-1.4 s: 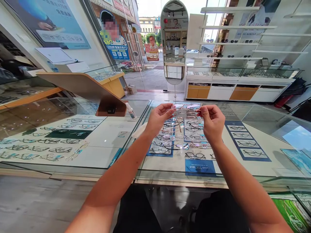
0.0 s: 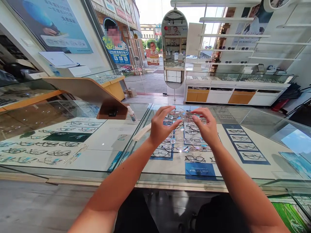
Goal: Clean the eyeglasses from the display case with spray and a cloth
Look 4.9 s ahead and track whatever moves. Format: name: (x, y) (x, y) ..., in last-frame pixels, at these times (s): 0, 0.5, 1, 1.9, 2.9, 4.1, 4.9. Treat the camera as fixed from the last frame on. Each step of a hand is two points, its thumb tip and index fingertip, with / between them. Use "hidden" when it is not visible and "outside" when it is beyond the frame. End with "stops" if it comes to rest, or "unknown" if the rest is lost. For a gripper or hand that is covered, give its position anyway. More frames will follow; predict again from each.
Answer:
thin reddish-framed eyeglasses: (184, 116) (182, 118) (182, 120) (182, 118) (207, 130) (206, 131) hidden
left hand: (181, 121)/(176, 108) (183, 124)/(181, 110) (183, 123)/(179, 108) (182, 121)/(180, 123) (207, 130)/(205, 132) (205, 130)/(202, 131) (203, 123)/(201, 124)
right hand: (193, 116)/(191, 114) (188, 120)/(187, 125) (187, 123)/(185, 126) (194, 115)/(196, 123) (226, 105)/(231, 115) (224, 104)/(229, 115) (230, 103)/(233, 115)

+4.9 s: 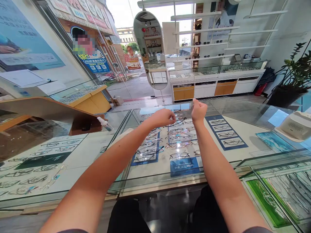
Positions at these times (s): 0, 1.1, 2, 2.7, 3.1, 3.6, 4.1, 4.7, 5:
black round-framed eyeglasses: (178, 120) (148, 123) (151, 123) (139, 120) (142, 120) (144, 117) (149, 119) (155, 117) (159, 116)
left hand: (174, 122)/(174, 123) (147, 125)/(149, 127) (150, 126)/(151, 126) (137, 118)/(139, 120) (142, 120)/(143, 121) (144, 121)/(146, 122) (148, 125)/(150, 126) (131, 119)/(131, 118) (96, 122)/(94, 118)
right hand: (194, 98)/(198, 110) (146, 126)/(154, 128) (151, 125)/(156, 128) (157, 122)/(159, 124) (149, 127)/(148, 126) (154, 126)/(155, 114) (156, 123)/(156, 117) (151, 127)/(151, 124) (153, 125)/(153, 122)

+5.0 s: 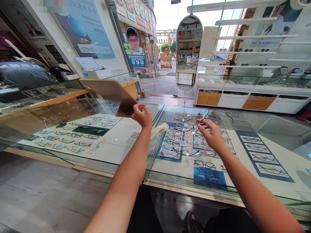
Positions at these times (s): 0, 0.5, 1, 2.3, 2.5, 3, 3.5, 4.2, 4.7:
black round-framed eyeglasses: (205, 118) (205, 117) (205, 117) (196, 127) (196, 127) (205, 117) (207, 116) stops
small white spray bottle: (143, 111) (145, 111) (155, 111) (186, 124) (186, 124) (169, 116) (154, 112) (164, 113) (151, 111)
left hand: (144, 109)/(144, 105) (150, 111)/(141, 108) (153, 103)/(155, 111) (187, 114)/(187, 129) (188, 114)/(187, 129) (172, 106)/(173, 116) (158, 114)/(156, 113) (166, 112)/(165, 108) (156, 112)/(148, 108)
right hand: (199, 125)/(196, 122) (199, 125)/(196, 122) (199, 125)/(197, 122) (194, 132)/(191, 135) (194, 133)/(190, 136) (202, 126)/(196, 127) (204, 124)/(199, 126) stops

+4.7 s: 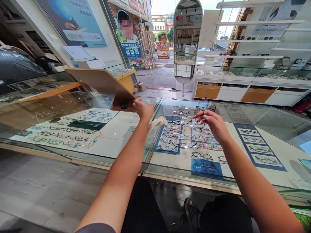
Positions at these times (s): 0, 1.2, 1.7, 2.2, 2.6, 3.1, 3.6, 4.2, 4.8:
small white spray bottle: (147, 104) (182, 115) (144, 104) (143, 103) (146, 105) stops
beige cleaning cloth: (158, 122) (158, 122) (158, 122) (158, 122) (163, 119) (161, 118) (166, 116) (174, 110) (187, 114)
left hand: (152, 105)/(144, 101) (182, 105)/(180, 119) (150, 109)/(148, 105) (149, 107)/(140, 100) (160, 125)/(161, 121) (160, 122)/(159, 120) unknown

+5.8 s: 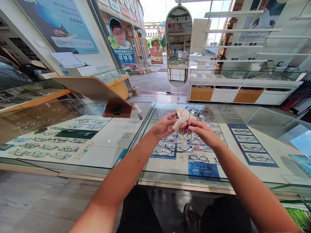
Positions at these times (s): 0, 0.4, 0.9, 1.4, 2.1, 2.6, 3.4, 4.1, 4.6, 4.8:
beige cleaning cloth: (181, 118) (185, 118) (184, 119) (186, 116) (184, 119) (182, 120) (189, 118) (185, 123) stops
left hand: (180, 120)/(183, 114) (183, 119)/(187, 118) (180, 113)/(180, 116) (185, 119)/(184, 107) (183, 115)/(184, 109) (184, 115)/(182, 117) (188, 122)/(186, 124) (186, 118)/(185, 124) (187, 121)/(188, 124) (192, 129)/(190, 127)
right hand: (188, 127)/(182, 129) (189, 126)/(183, 128) (188, 127)/(182, 129) (187, 128)/(182, 130) (186, 130)/(181, 133) (186, 131)/(181, 133) (188, 129)/(184, 135) (186, 131)/(184, 138) (192, 121)/(185, 138) (195, 117)/(187, 134)

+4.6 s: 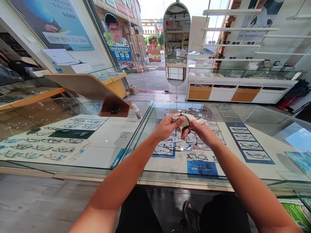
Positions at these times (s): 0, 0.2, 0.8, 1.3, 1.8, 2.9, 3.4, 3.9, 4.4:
black round-framed eyeglasses: (184, 122) (187, 123) (184, 121) (187, 122) (186, 122) (185, 121) (184, 121) (185, 122) (193, 121)
beige cleaning cloth: (185, 121) (186, 121) (183, 122) (185, 122) (184, 123) (183, 123) (184, 119) (184, 117) (189, 129)
left hand: (186, 120)/(187, 123) (191, 128)/(189, 125) (184, 115)/(183, 124) (188, 122)/(191, 125) (188, 119)/(188, 124) (188, 118)/(187, 122) (189, 124)/(187, 121) (177, 109)/(183, 116) (188, 120)/(189, 131)
right hand: (191, 120)/(184, 137) (194, 115)/(186, 132) (188, 118)/(183, 136) (191, 115)/(190, 130) (189, 118)/(187, 133) (188, 119)/(183, 132) (187, 126)/(188, 134) (190, 121)/(189, 130) (197, 115)/(193, 120)

